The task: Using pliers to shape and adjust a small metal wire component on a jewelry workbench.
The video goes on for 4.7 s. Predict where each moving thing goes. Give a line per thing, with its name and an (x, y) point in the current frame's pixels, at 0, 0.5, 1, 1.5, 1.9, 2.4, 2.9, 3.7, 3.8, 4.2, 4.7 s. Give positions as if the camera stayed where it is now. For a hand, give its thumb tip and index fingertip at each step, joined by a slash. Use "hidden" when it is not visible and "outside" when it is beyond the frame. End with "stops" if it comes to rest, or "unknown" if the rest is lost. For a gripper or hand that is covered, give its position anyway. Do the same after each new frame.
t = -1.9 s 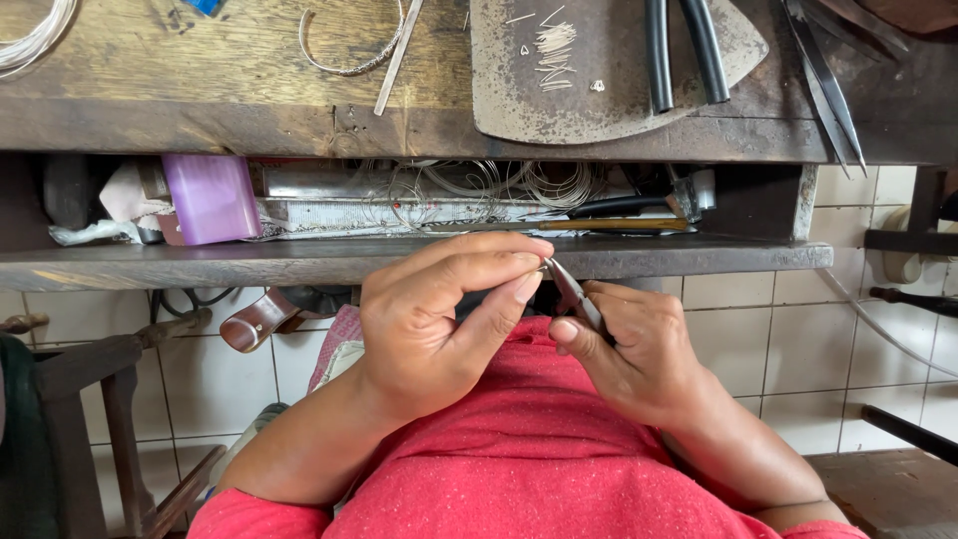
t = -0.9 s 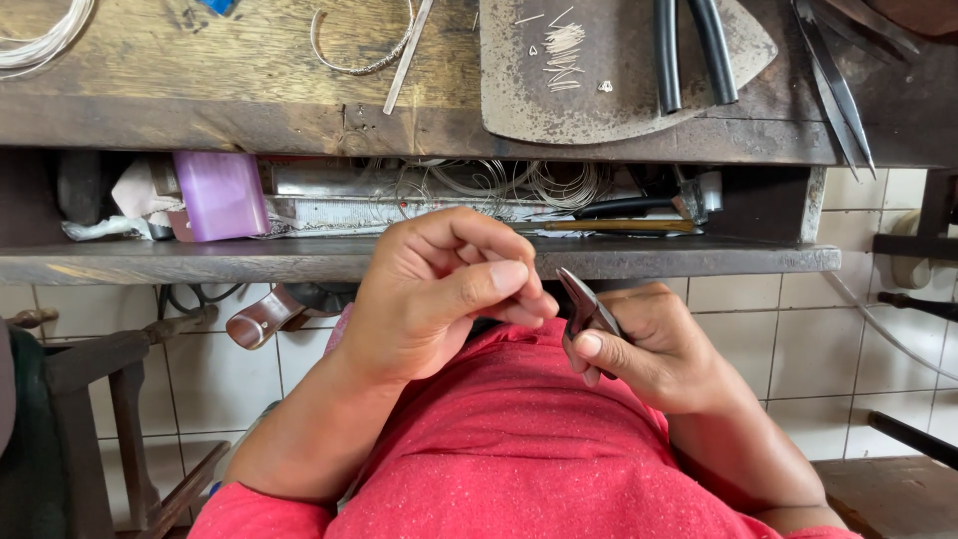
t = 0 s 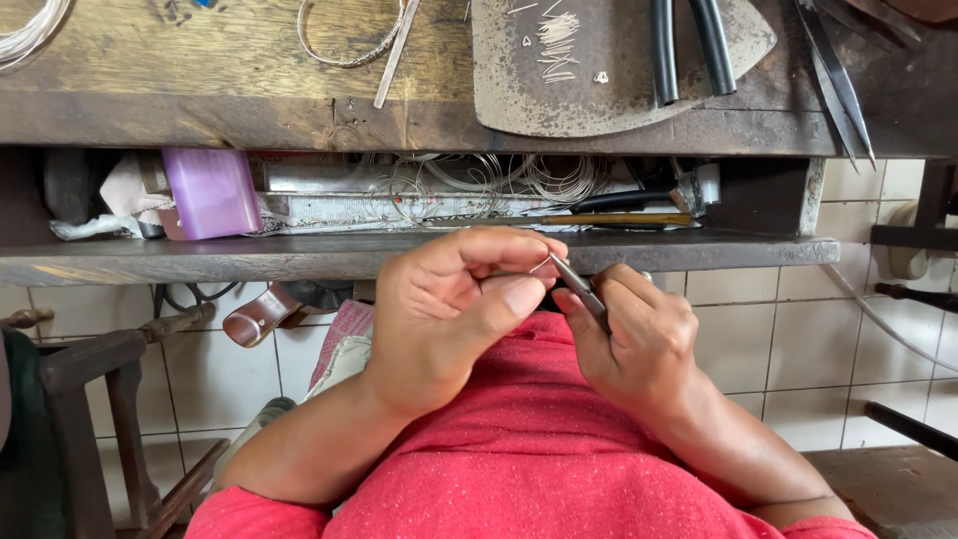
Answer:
needle-nose pliers: (590, 299) (587, 302) (585, 302) (601, 330) (591, 321) (592, 318) (592, 318) (586, 322) (581, 318) (585, 317) (584, 308)
small silver wire piece: (539, 265) (541, 263) (542, 260) (547, 272) (551, 282) (553, 279) (555, 282) (558, 293) (556, 286) (553, 279) (550, 271)
left hand: (535, 288)/(543, 257) (528, 273)/(540, 267) (534, 269)/(543, 263) (530, 280)/(532, 277) (546, 286)/(549, 293) (547, 284)/(548, 290) (549, 286)/(550, 292) (550, 295)/(551, 299) (547, 291)/(548, 295) (563, 309)/(561, 292) (535, 280)/(544, 274)
right hand: (569, 295)/(596, 320) (571, 289)/(593, 315) (572, 286)/(603, 322) (603, 372)/(615, 409) (603, 360)/(631, 378) (605, 354)/(637, 375) (601, 354)/(635, 368) (577, 354)/(595, 394) (566, 346)/(578, 377) (572, 306)/(575, 313) (557, 308)/(581, 326)

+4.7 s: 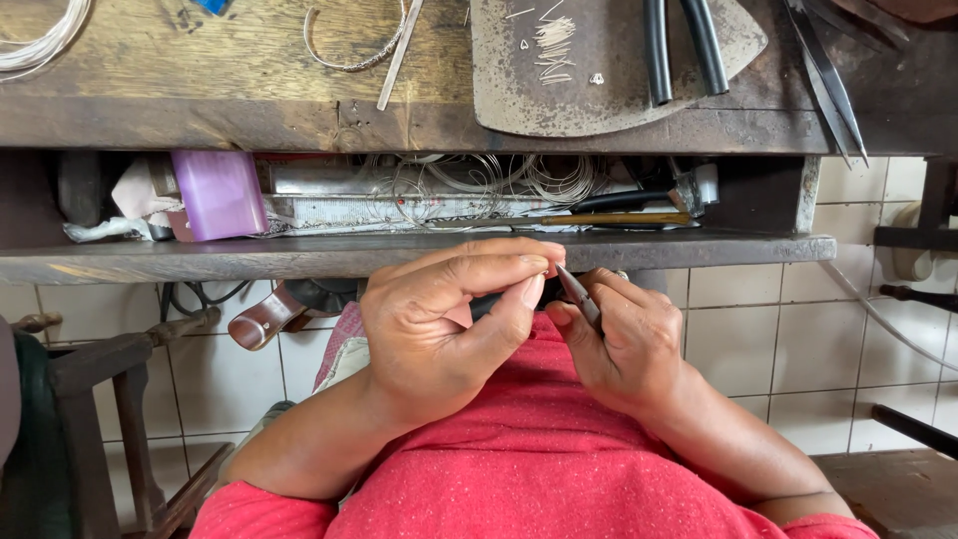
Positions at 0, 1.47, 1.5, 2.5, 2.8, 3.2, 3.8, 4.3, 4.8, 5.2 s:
needle-nose pliers: (585, 305) (588, 324) (589, 325) (588, 332) (574, 319) (575, 318) (586, 303) stops
small silver wire piece: (551, 268) (545, 299) (545, 300) (552, 308) (555, 289) (558, 292) (533, 263) (545, 270) (544, 278) (543, 278)
left hand: (536, 275)/(545, 269) (531, 297)/(532, 302) (531, 299)/(530, 303) (546, 311)/(545, 318) (544, 298)/(542, 299) (546, 301)/(544, 302) (520, 270)/(528, 263) (538, 283)/(541, 281) (532, 293)/(543, 298) (530, 289)/(542, 299)
right hand: (558, 305)/(582, 323) (590, 361)/(593, 394) (592, 366)/(597, 399) (586, 362)/(601, 395) (559, 349)/(557, 379) (562, 350)/(570, 381) (562, 327)/(567, 345) (565, 311)/(605, 340) (570, 300)/(607, 329) (569, 298)/(603, 327)

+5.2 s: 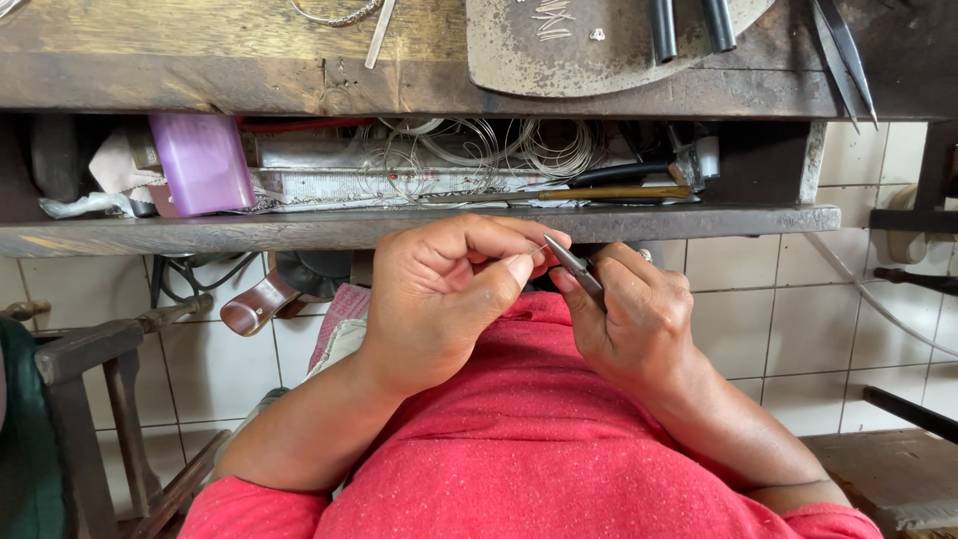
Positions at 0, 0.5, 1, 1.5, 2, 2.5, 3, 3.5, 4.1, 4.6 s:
needle-nose pliers: (585, 277) (588, 275) (594, 278) (584, 282) (589, 284) (588, 280) (586, 284) (585, 284) (589, 291) (619, 340)
small silver wire piece: (540, 249) (544, 242) (551, 245) (540, 235) (545, 249) (552, 243) (554, 248) (550, 249) (561, 260) (603, 343)
left hand: (527, 257)/(540, 267) (531, 254)/(543, 253) (535, 261)/(551, 249) (527, 246)/(535, 238) (524, 269)/(549, 242) (539, 252)/(555, 249) (533, 258)/(551, 255) (535, 256)/(552, 253) (550, 262)/(559, 258) (600, 374)/(612, 320)
right hand: (567, 272)/(601, 301) (570, 269)/(603, 302) (569, 272)/(603, 305) (560, 282)/(595, 307) (569, 281)/(604, 309) (570, 275)/(607, 302) (570, 275)/(604, 301) (567, 268)/(598, 297) (581, 269)/(602, 305) (604, 336)/(588, 308)

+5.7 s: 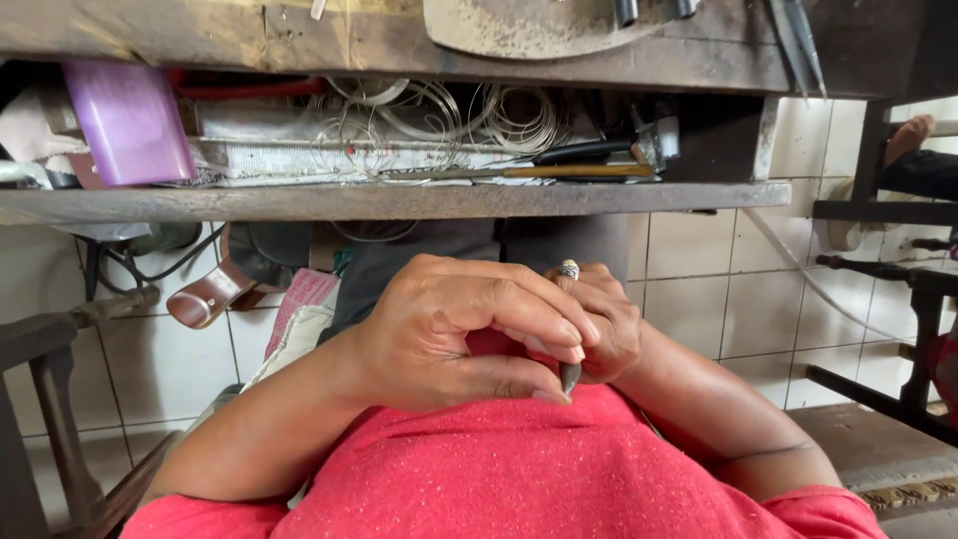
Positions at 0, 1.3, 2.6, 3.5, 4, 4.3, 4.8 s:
needle-nose pliers: (570, 368) (553, 279) (562, 290) stops
small silver wire piece: (569, 397) (508, 236) (537, 263) (530, 263) (518, 265) (520, 263) (536, 264)
left hand: (568, 399)/(569, 344) (490, 234)/(529, 228) (517, 269)/(535, 258) (519, 266)/(533, 255) (509, 263)/(516, 259) (510, 265)/(519, 258) (521, 262)/(534, 259)
right hand: (522, 333)/(557, 334) (539, 306)/(538, 333) (551, 321)/(558, 359) (550, 320)/(558, 349) (548, 319)/(557, 345) (547, 318)/(556, 347) (546, 317)/(552, 351)

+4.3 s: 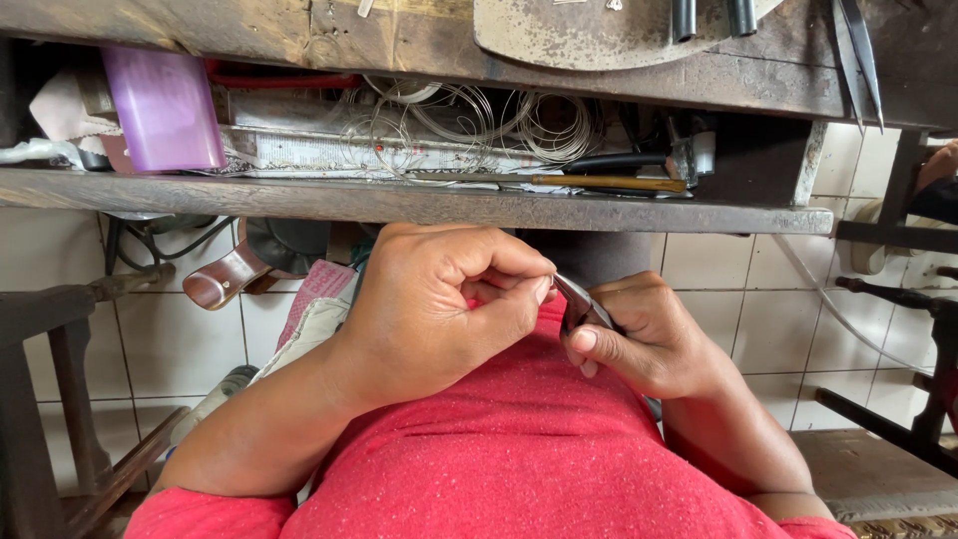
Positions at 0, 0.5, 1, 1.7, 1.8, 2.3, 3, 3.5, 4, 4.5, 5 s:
needle-nose pliers: (588, 308) (590, 310) (591, 314) (593, 314) (593, 313) (597, 315) (601, 277) (589, 280) (579, 273) (590, 294) (585, 268)
small silver wire piece: (552, 280) (569, 283) (569, 290) (574, 288) (574, 289) (578, 299) (524, 224) (528, 229) (528, 218) (522, 265) (527, 223)
left hand: (544, 283)/(554, 276) (557, 282)/(570, 280) (553, 286)/(568, 287) (558, 288)/(573, 284) (560, 289)/(573, 285) (556, 303)/(578, 295) (506, 212)/(534, 207) (513, 210)/(532, 193) (514, 216)/(533, 199) (516, 259)/(527, 262) (511, 220)/(528, 210)
right hand: (576, 338)/(580, 366) (576, 339)/(576, 371) (577, 343)/(594, 380) (581, 345)/(590, 377) (580, 339)/(584, 372) (579, 336)/(588, 346) (581, 291)/(619, 309) (569, 290)/(620, 315) (560, 275)/(613, 312) (579, 299)/(637, 314) (568, 269)/(622, 302)

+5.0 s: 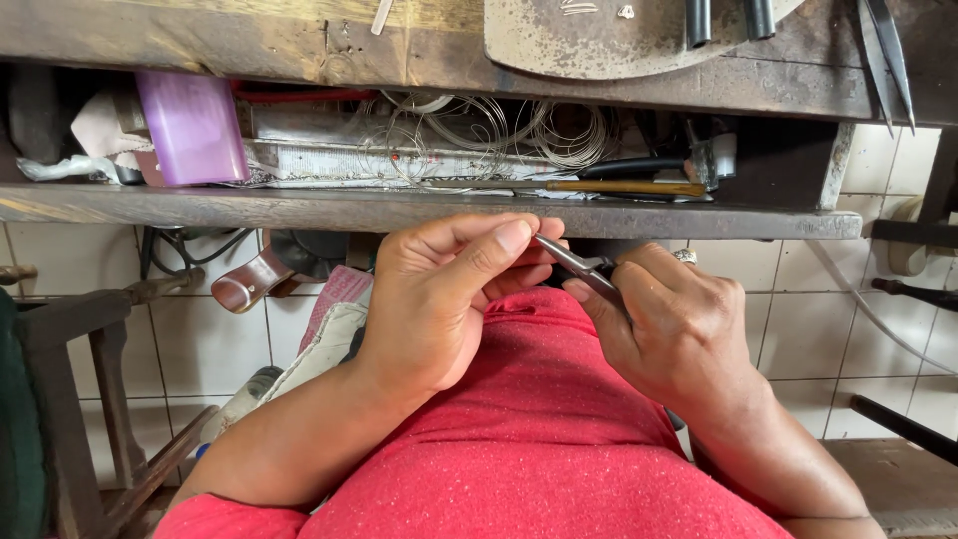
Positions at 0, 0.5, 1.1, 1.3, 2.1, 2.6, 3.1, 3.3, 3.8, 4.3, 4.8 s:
needle-nose pliers: (596, 279) (605, 291) (600, 300) (597, 305) (604, 307) (609, 310) (603, 303) (599, 303) (591, 318) (582, 321) (579, 322)
small silver wire piece: (536, 235) (540, 253) (528, 277) (528, 287) (531, 290) (539, 290) (534, 276) (531, 274) (546, 285) stops
left hand: (518, 234)/(536, 223) (525, 256)/(547, 249) (506, 262)/(536, 255) (518, 278)/(530, 290) (520, 283)/(519, 300) (530, 284)/(539, 300) (526, 288)/(526, 268) (518, 283)/(524, 264) (526, 288)/(545, 278) (534, 296)/(549, 286) (534, 296)/(549, 291)
right hand: (578, 279)/(633, 313) (585, 299)/(644, 319) (581, 312)/(646, 321) (581, 315)/(645, 322) (586, 315)/(658, 324) (592, 316)/(656, 328) (590, 304)/(648, 323) (584, 305)/(640, 326) (569, 342)/(600, 344) (569, 353)/(569, 382) (566, 354)/(586, 396)

